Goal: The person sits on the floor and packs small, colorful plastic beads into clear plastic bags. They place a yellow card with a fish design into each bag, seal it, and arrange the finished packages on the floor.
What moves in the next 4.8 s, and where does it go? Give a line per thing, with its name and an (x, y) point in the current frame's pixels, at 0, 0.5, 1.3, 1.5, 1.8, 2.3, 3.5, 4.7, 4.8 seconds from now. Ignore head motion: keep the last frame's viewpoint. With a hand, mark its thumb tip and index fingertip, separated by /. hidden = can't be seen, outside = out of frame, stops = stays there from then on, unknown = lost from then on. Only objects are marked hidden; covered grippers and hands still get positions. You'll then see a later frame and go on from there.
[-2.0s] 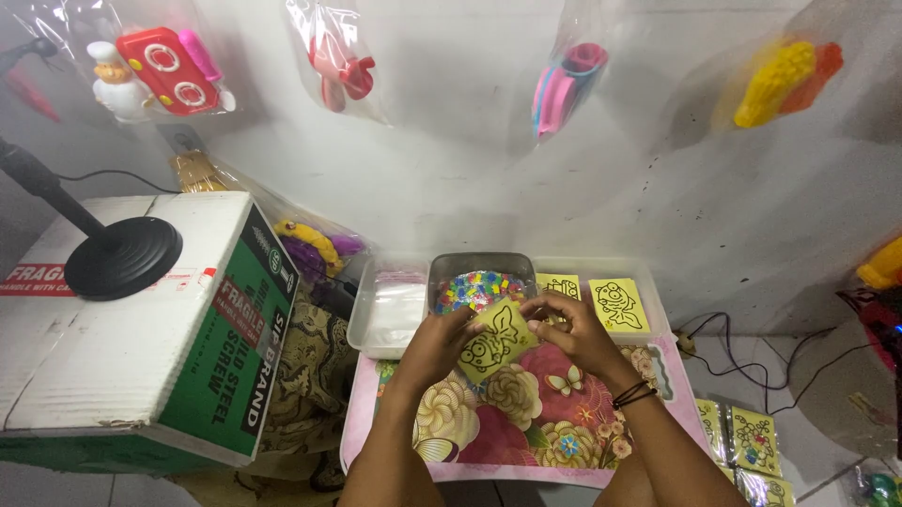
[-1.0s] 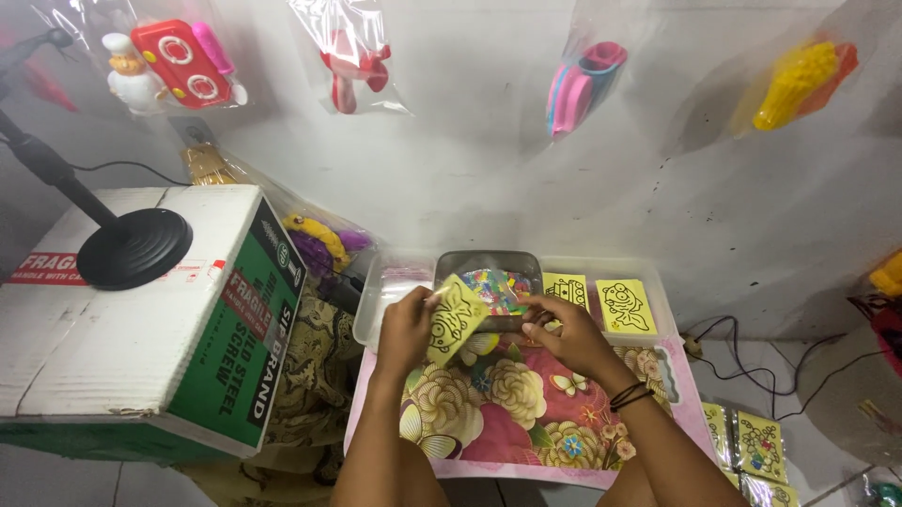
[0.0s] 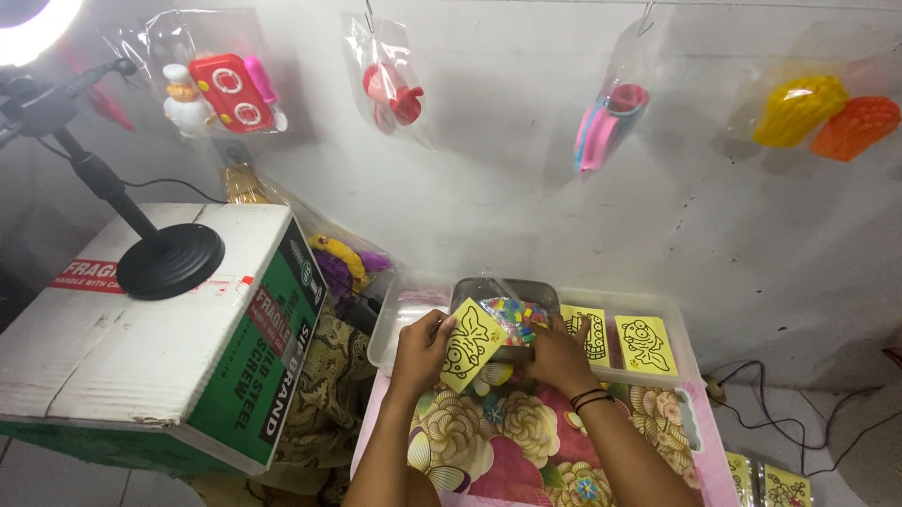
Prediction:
yellow fish card in clear plastic bag: (471, 344) (474, 349) (482, 363) (484, 366) (485, 370) (489, 375) (498, 412) (502, 383) (505, 385)
strip of colorful beads: hidden hidden hidden hidden hidden hidden (509, 383) (511, 363) (511, 361)
left hand: (454, 320)/(458, 331) (459, 326)/(462, 337) (471, 342)/(469, 351) (476, 346)/(474, 352) (478, 347)/(474, 357) (484, 354)/(482, 360) (502, 379)/(505, 380) (509, 368)/(501, 380) (509, 372)/(502, 381)
right hand: (525, 361)/(530, 337) (525, 356)/(527, 347) (559, 326)/(555, 314) (559, 325)/(552, 322) (561, 325)/(554, 320) (558, 333)/(548, 325) (514, 383)/(513, 370) (525, 368)/(526, 361) (523, 366)/(526, 361)

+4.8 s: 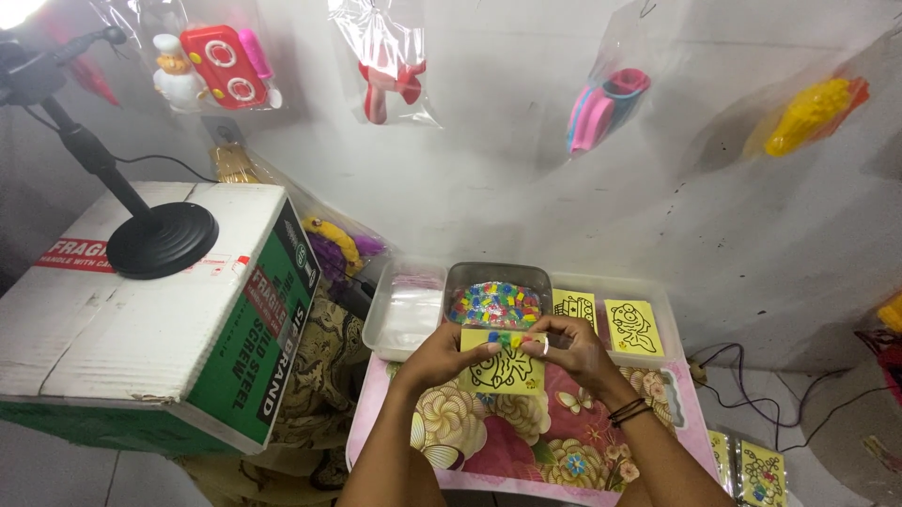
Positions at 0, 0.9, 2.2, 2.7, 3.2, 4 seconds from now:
yellow fish card in clear plastic bag: (502, 363) (506, 365) (499, 346) (456, 300) (471, 310) (473, 313)
strip of colorful beads: (507, 341) (502, 340) (480, 322) (427, 292) (450, 295) (452, 299)
left hand: (507, 350)/(499, 360) (508, 354)/(508, 353) (505, 331)/(501, 344) (452, 291)/(452, 312) (467, 299)/(458, 328) (470, 301)/(451, 339)
right hand: (519, 346)/(521, 341) (519, 341)/(524, 342) (512, 321)/(517, 344) (491, 376)/(490, 352) (463, 370)/(471, 347) (466, 367)/(461, 348)

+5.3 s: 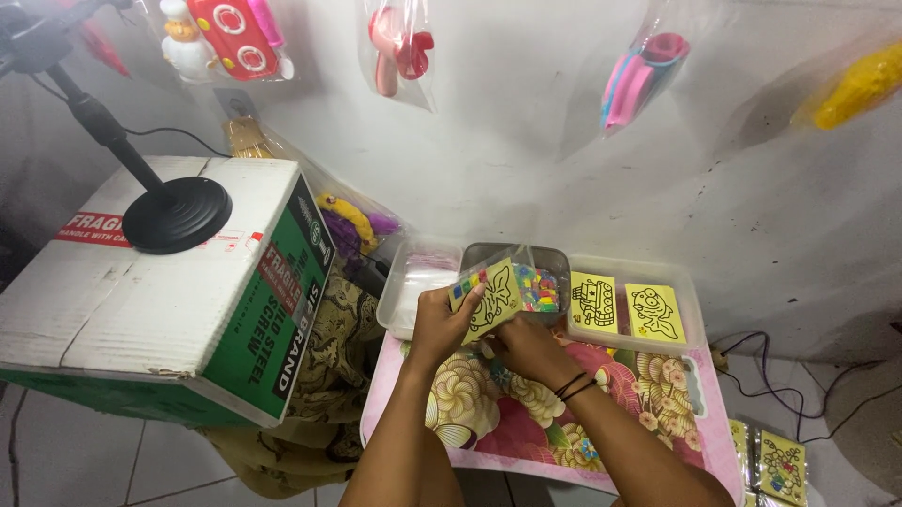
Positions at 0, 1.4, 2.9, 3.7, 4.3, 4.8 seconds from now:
strip of colorful beads: (468, 284) (467, 284) (450, 276) (461, 281) stops
right hand: (485, 331)/(502, 349) (498, 334)/(511, 343) (523, 315)/(521, 304) (538, 347)/(543, 348) (543, 345)/(549, 350) (539, 352)/(542, 354)

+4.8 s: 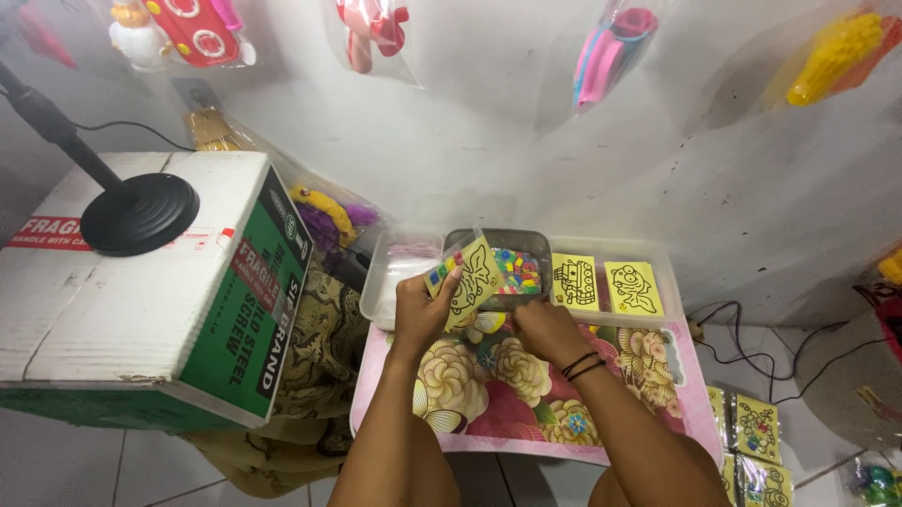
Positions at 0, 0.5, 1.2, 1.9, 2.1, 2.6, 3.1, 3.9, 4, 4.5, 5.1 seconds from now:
yellow fish card in clear plastic bag: (471, 280) (470, 280) (469, 280) (486, 300) (484, 297) (479, 297) (480, 296) (504, 309) stops
strip of colorful beads: (445, 269) (445, 269) (445, 268) (458, 280) (458, 276) (454, 276) (453, 275) (482, 288) stops
left hand: (465, 271)/(453, 306) (466, 272)/(456, 305) (467, 272)/(457, 306) (485, 286)/(476, 305) (488, 282)/(479, 303) (480, 280)/(473, 302) (476, 279)/(473, 297) (503, 290)/(500, 308) (505, 286)/(503, 306) (512, 309)/(502, 309) (508, 308)/(499, 306)
right hand: (523, 334)/(526, 336) (522, 342)/(525, 339) (520, 341)/(522, 337) (495, 335)/(511, 311) (499, 329)/(489, 313) (571, 269)/(568, 268) (566, 280)/(565, 275) (540, 304)/(542, 295) (540, 303)/(542, 295) (543, 302)/(546, 301) (555, 284)/(539, 297)

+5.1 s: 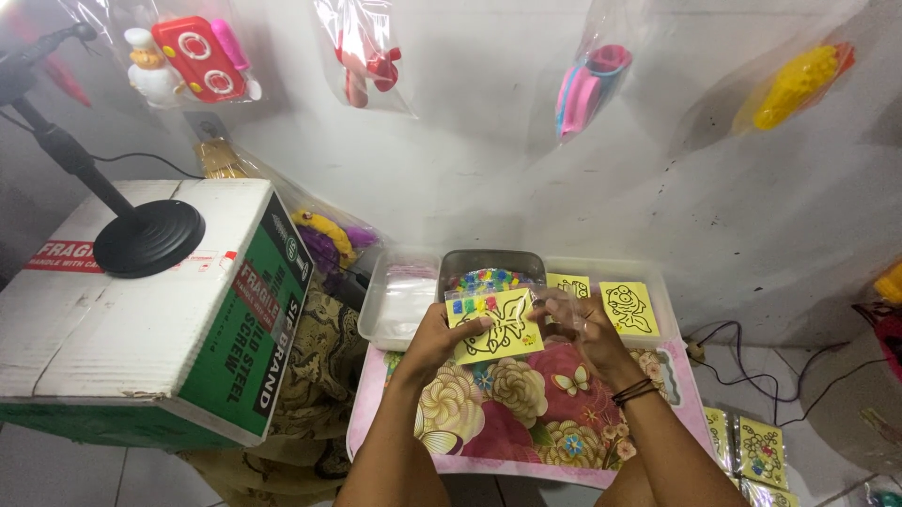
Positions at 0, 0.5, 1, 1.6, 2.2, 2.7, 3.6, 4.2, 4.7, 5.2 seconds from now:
yellow fish card in clear plastic bag: (495, 325) (497, 326) (489, 302) (505, 283) (489, 306) (487, 308) (502, 302) stops
strip of colorful beads: (474, 304) (475, 305) (461, 290) (481, 296) (470, 312) (469, 313) (484, 316) stops
left hand: (500, 324)/(492, 322) (503, 322)/(494, 322) (491, 299)/(484, 309) (497, 302)/(496, 316) (505, 322)/(477, 282) (504, 319)/(477, 286) (494, 314)/(488, 297) (497, 316)/(492, 297) (492, 315)/(488, 295) (501, 327)/(487, 300)
right hand: (546, 301)/(532, 314) (547, 300)/(518, 316) (587, 278)/(557, 270) (530, 309)/(531, 298) (520, 328)/(515, 308) (514, 335)/(514, 306) (531, 317)/(529, 305) (528, 319)/(528, 305) (533, 318)/(529, 304) (521, 329)/(522, 318)

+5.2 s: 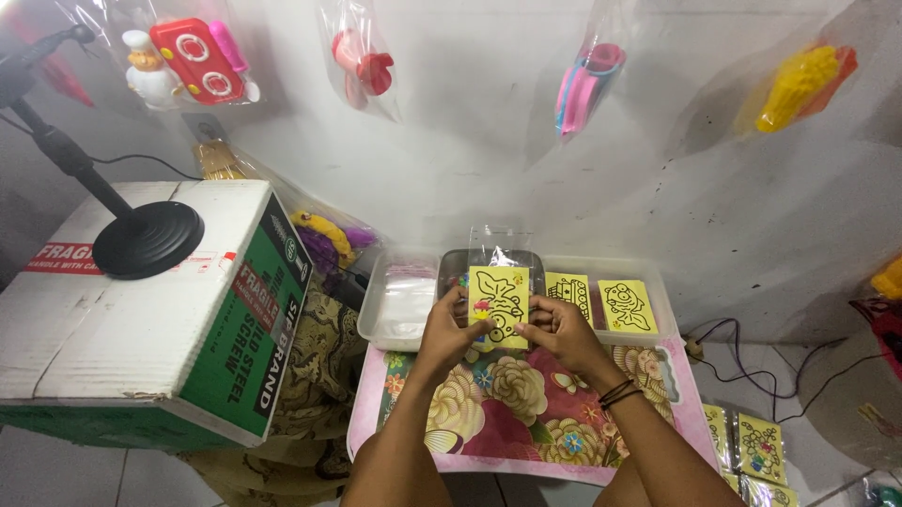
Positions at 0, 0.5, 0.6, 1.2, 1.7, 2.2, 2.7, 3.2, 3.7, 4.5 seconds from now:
yellow fish card in clear plastic bag: (498, 306) (495, 307) (493, 307) (488, 305) (499, 302) (511, 315) (513, 320) stops
strip of colorful beads: (481, 313) (478, 312) (478, 310) (473, 308) (484, 309) (494, 325) (495, 337) (496, 337) (494, 340) (493, 344)
left hand: (499, 326)/(485, 299) (503, 315)/(483, 299) (504, 314)/(482, 298) (502, 308)/(475, 295) (504, 319)/(488, 290) (509, 334)/(500, 302) (486, 304)/(485, 300) (487, 303)/(487, 299) (481, 301)/(472, 271) (479, 305)/(474, 301)
right hand: (519, 328)/(520, 317) (514, 330)/(513, 321) (515, 330)/(511, 319) (511, 336)/(513, 317) (520, 330)/(523, 305) (540, 310)/(559, 250) (541, 313)/(555, 255) (542, 312)/(556, 255) (539, 317)/(538, 267) (533, 318)/(529, 298)

